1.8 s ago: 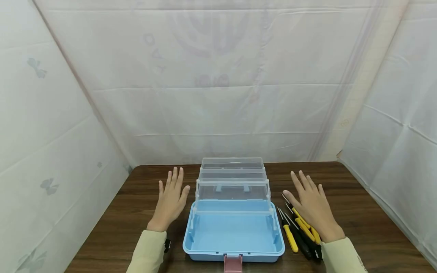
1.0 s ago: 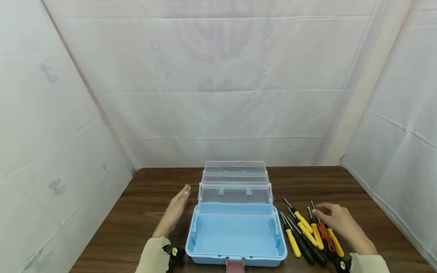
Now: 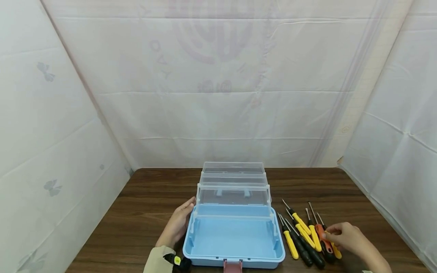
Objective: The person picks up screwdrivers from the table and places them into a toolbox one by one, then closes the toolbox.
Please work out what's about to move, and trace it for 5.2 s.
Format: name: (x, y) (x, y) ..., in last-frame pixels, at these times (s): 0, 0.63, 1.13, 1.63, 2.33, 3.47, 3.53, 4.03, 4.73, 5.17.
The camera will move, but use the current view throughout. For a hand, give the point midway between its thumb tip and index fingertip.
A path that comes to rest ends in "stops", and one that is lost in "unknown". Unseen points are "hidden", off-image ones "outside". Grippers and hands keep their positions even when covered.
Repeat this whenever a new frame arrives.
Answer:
orange and black screwdriver: (320, 231) (320, 230) (319, 230) (319, 230) (318, 229) (318, 228) (318, 227) (316, 224) (312, 220) (308, 215)

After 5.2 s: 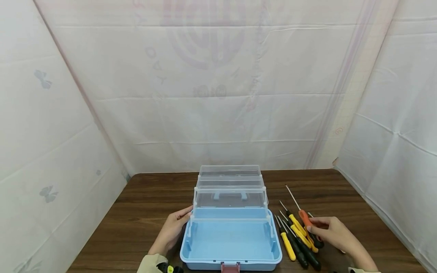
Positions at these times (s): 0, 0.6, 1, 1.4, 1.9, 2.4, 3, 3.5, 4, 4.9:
orange and black screwdriver: (304, 216) (298, 211) (291, 208) (280, 208) (267, 213) (254, 220) (244, 229) (236, 234) (231, 241) (236, 247)
right hand: (304, 225) (298, 220) (292, 218) (282, 218) (269, 221) (257, 227) (248, 235) (241, 240) (236, 245) (241, 249)

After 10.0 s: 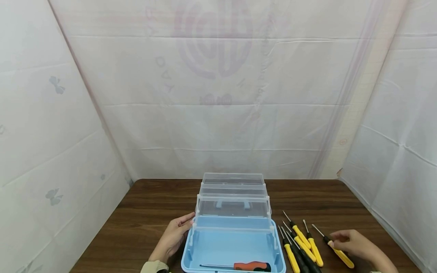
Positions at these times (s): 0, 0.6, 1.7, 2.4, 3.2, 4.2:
yellow flathead screwdriver: (333, 245) (332, 246) (333, 247) (330, 239) (312, 226) (292, 213)
right hand: (326, 241) (327, 247) (328, 250) (325, 242) (308, 229) (288, 215)

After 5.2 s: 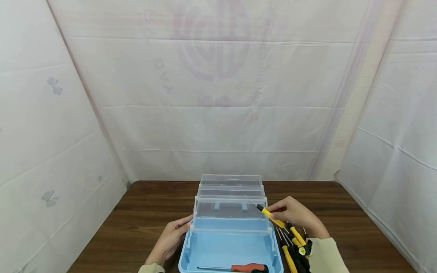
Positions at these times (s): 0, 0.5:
yellow flathead screwdriver: (266, 212) (258, 212)

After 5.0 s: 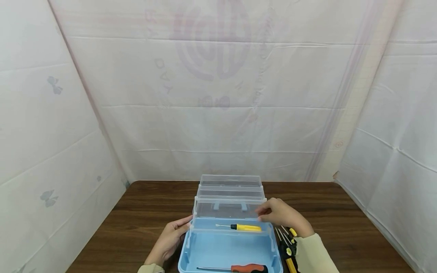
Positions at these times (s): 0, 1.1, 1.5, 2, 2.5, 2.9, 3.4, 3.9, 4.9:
right hand: (251, 219) (277, 222) (288, 227) (297, 231) (301, 236) (304, 241) (304, 245) (306, 245) (308, 246)

